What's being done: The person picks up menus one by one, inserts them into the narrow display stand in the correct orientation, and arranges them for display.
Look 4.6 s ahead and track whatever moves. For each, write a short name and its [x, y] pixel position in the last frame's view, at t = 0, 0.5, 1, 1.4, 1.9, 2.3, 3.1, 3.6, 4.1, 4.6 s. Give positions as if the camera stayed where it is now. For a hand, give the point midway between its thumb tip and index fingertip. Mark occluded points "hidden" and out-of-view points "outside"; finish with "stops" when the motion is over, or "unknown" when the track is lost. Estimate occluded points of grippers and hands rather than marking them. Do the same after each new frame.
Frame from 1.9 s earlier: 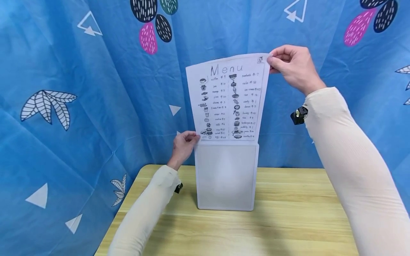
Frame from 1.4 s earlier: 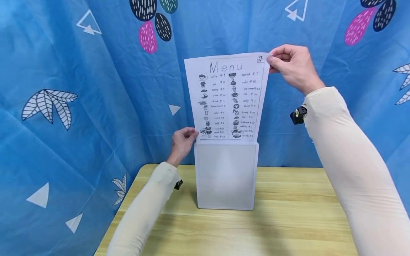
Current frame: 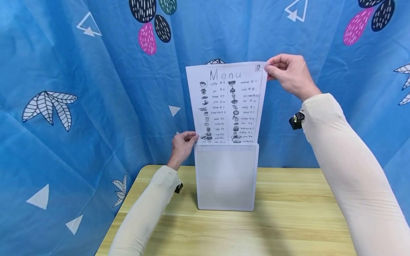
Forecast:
hand-drawn white paper menu: [227, 110] [227, 111] [227, 113] [226, 114] [227, 116] [227, 117] [227, 120] [227, 121] stops
right hand: [263, 67] [262, 70] [263, 72] [262, 74] [262, 76] [262, 79] [262, 82] [261, 83] [260, 84] [260, 86]

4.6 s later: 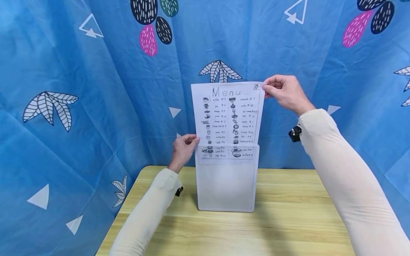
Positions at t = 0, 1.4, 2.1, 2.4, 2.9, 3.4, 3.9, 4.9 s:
hand-drawn white paper menu: [227, 125] [226, 130] [226, 132] [226, 132] [227, 132] [228, 131] [227, 132] [227, 137]
left hand: [197, 137] [196, 138] [196, 137] [196, 137] [197, 132] [193, 99] [193, 94] [193, 98]
right hand: [261, 87] [259, 92] [257, 96] [255, 104] [256, 106] [256, 106] [258, 101] [257, 97]

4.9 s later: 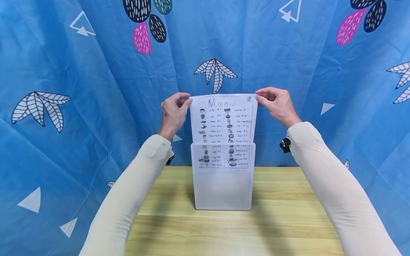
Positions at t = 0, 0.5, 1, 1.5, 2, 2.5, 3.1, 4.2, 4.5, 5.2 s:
hand-drawn white paper menu: [224, 136] [223, 138] [223, 141] [223, 143] [223, 145] [223, 148] [223, 150] [223, 155] [223, 157] [223, 160]
left hand: [188, 97] [188, 100] [187, 104] [188, 106] [188, 109] [188, 112] [189, 115] [190, 122] [190, 123] [191, 127]
right hand: [253, 95] [253, 97] [252, 101] [253, 104] [253, 107] [251, 110] [251, 113] [251, 120] [250, 121] [250, 125]

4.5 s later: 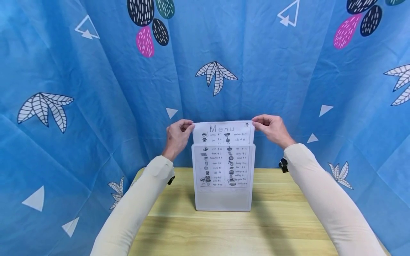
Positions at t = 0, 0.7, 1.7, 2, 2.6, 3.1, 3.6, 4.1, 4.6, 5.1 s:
hand-drawn white paper menu: [224, 158] [224, 161] [224, 164] [224, 165] [224, 166] [224, 168] [224, 169] [224, 171] [223, 173] hidden
left hand: [191, 124] [192, 128] [193, 131] [193, 132] [193, 134] [193, 135] [194, 137] [193, 138] [193, 141] unknown
right hand: [251, 123] [250, 126] [251, 130] [251, 131] [250, 133] [250, 134] [250, 136] [249, 139] [248, 141] unknown

